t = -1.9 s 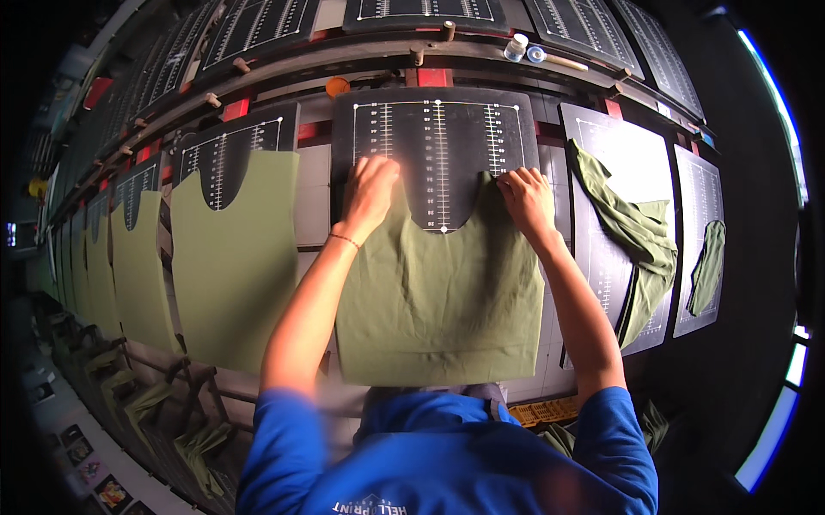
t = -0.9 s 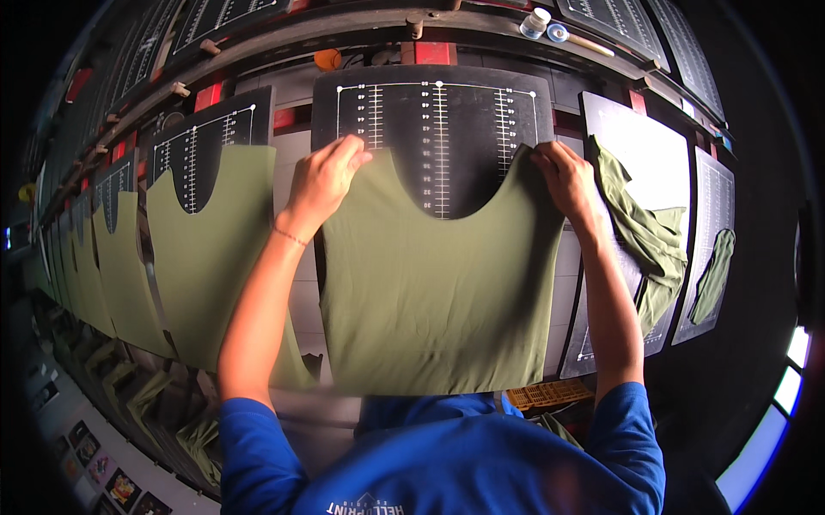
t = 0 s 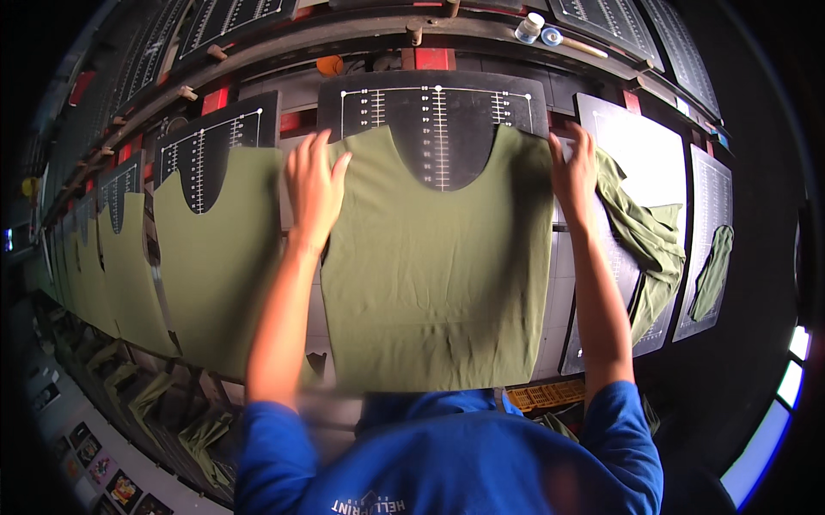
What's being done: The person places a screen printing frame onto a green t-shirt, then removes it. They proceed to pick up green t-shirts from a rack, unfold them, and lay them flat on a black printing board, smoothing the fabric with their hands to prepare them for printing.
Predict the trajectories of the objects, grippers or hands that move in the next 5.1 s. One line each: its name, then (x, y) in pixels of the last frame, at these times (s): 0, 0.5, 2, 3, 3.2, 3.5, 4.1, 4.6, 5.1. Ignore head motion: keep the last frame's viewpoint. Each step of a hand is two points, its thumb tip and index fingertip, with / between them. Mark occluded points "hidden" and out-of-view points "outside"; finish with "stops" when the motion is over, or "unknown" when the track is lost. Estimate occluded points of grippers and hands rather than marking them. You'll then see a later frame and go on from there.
green t-shirt panel: (436, 270) (437, 273) (433, 276) (437, 279) (437, 278) (438, 287) (456, 281) stops
green t-shirt panel: (648, 238) (648, 238) (648, 238) (648, 238) (648, 238) (648, 238) (630, 236) (700, 314) (775, 287)
left hand: (343, 162)/(326, 142) (341, 386)/(336, 390) (339, 145)/(329, 142) (388, 319)/(360, 293) (359, 318)/(326, 299) (481, 351)/(477, 319) (624, 347)/(633, 326) (724, 310)/(745, 284) unknown
right hand: (549, 144)/(567, 133) (536, 370)/(535, 373) (380, 257)/(356, 209) (489, 215)/(494, 164) (475, 391)/(461, 362) (496, 380)/(494, 366) (654, 273)/(662, 272) (730, 293)/(727, 285) (796, 287)/(798, 279)

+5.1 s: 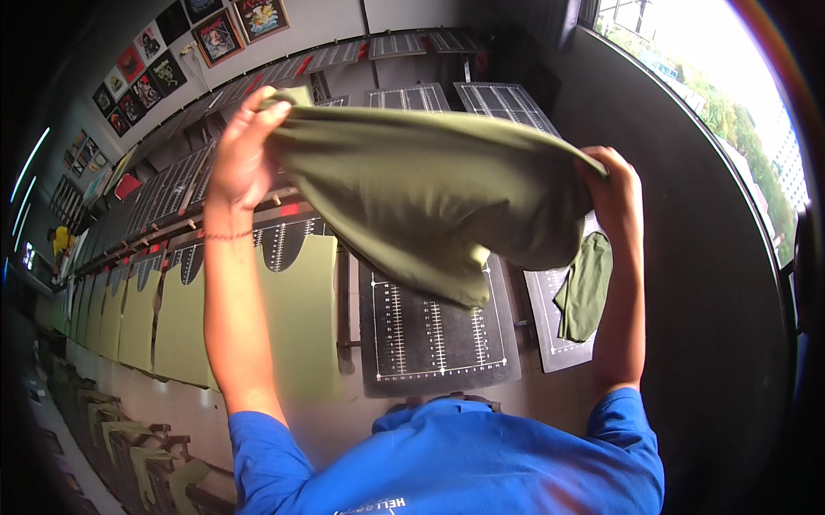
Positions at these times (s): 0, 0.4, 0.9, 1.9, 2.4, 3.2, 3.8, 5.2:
green t-shirt panel: (432, 193) (435, 174) (424, 247) (441, 343) (436, 323) (431, 302) (434, 310) (432, 298)
left hand: (281, 108)/(289, 97) (302, 109)/(290, 89) (330, 325)/(331, 317) (375, 432)/(368, 435) (389, 247)/(389, 239) (389, 231)/(382, 229) (363, 294)/(353, 284) (371, 250)/(359, 240)
right hand: (576, 167)/(576, 160) (584, 104)/(583, 95) (547, 297)/(541, 281) (534, 415)/(541, 415) (469, 242)/(469, 230) (471, 221)/(474, 220) (513, 277)/(516, 269) (409, 373)/(396, 341)

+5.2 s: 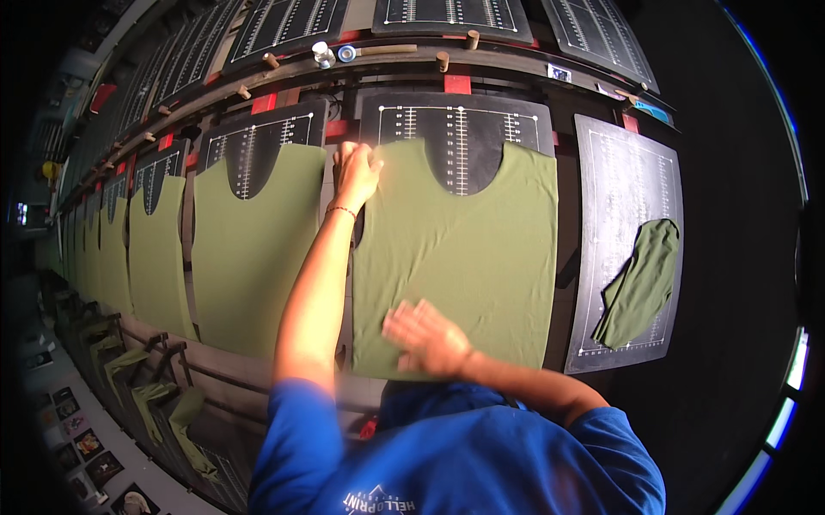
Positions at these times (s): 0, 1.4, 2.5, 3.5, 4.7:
green t-shirt panel: (458, 268) (457, 271) (437, 269) stops
green t-shirt panel: (639, 283) (639, 283) (697, 327) (675, 249) (609, 290)
left hand: (378, 164)/(363, 147) (437, 303)/(415, 271) (655, 336)/(655, 329) (597, 332)/(603, 322) (598, 195)/(600, 177)
right hand: (411, 346)/(401, 306) (486, 376)/(478, 340) (757, 381)/(754, 368) (734, 308)/(731, 309) (662, 210)/(667, 196)

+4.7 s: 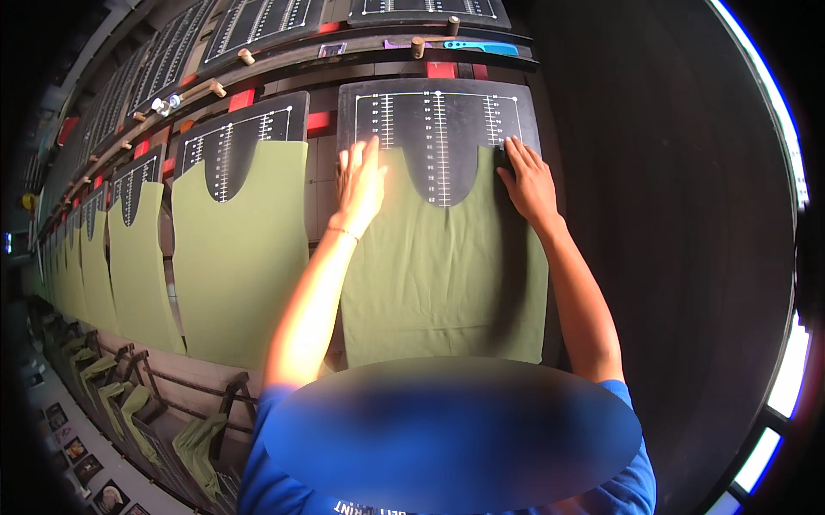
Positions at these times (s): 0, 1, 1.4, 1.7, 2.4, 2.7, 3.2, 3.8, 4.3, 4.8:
green t-shirt panel: (442, 277) (441, 250) (439, 252) (439, 257) (443, 262) (442, 264) (437, 263) (437, 238) (449, 235) (459, 253)
left hand: (381, 166)/(378, 145) (376, 132)/(368, 130) (374, 131)/(369, 129) (376, 134)/(368, 129) (349, 372)/(342, 375) (344, 372)/(339, 378) (341, 262)/(336, 268) (344, 161)/(333, 154) (325, 150)/(318, 145) (452, 326)/(438, 292)
right hand: (505, 166)/(509, 145) (504, 128)/(510, 128) (503, 130)/(509, 129) (502, 129)/(509, 127) (535, 363)/(532, 367) (552, 338)/(558, 332) (407, 330)/(393, 294) (381, 375)/(348, 339) (328, 265)/(327, 213) (490, 156)/(492, 117)

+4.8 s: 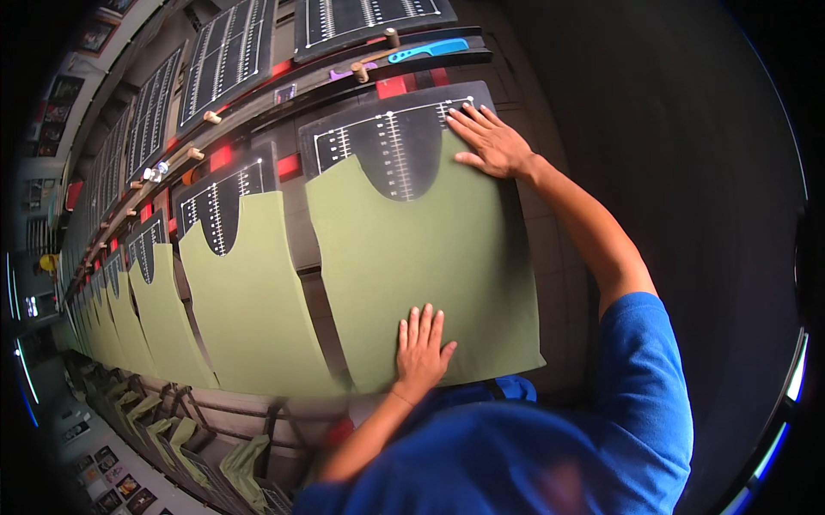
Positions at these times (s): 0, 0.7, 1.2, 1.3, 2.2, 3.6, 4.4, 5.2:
green t-shirt panel: (425, 277) (489, 304) (515, 357) (515, 357) hidden hidden hidden hidden
green t-shirt panel: hidden hidden (461, 501) (461, 501) (485, 491) outside outside (477, 481)
left hand: (448, 337)/(430, 306) (482, 392)/(505, 371) (489, 446)/(496, 442) (484, 456)/(489, 451) (536, 477)/(522, 474) outside (559, 454)/(556, 460) (542, 437)/(545, 431)
right hand: (458, 164)/(454, 122) (533, 362)/(557, 344) (482, 470)/(486, 467) (468, 484)/(470, 484) (430, 501)/(421, 493) outside (415, 509)/(414, 509) (388, 455)/(380, 449)

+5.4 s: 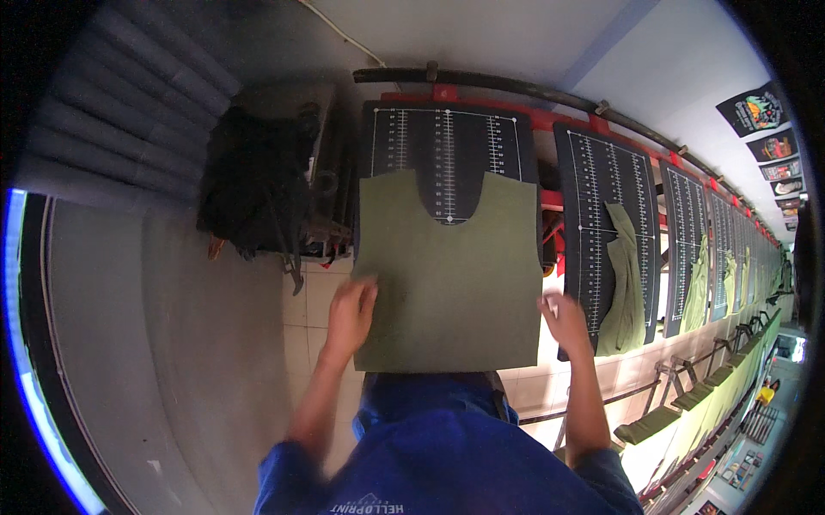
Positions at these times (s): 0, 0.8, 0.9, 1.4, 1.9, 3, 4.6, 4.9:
green t-shirt panel: (447, 286) (447, 281) (448, 278) (447, 261) (448, 252) (443, 267) (442, 261) (446, 261)
left hand: (372, 292)/(371, 283) (406, 182)/(407, 174) (404, 184)/(403, 177) (398, 152)/(390, 148) (398, 142)/(387, 140) (352, 359)/(347, 364) (372, 163)/(365, 157) (349, 155)/(347, 151)
right hand: (538, 305)/(545, 299) (506, 193)/(507, 185) (508, 191)/(509, 184) (512, 158)/(514, 155) (509, 148)/(512, 146) (528, 363)/(528, 365) (381, 187)/(383, 147) (344, 252)/(347, 210)

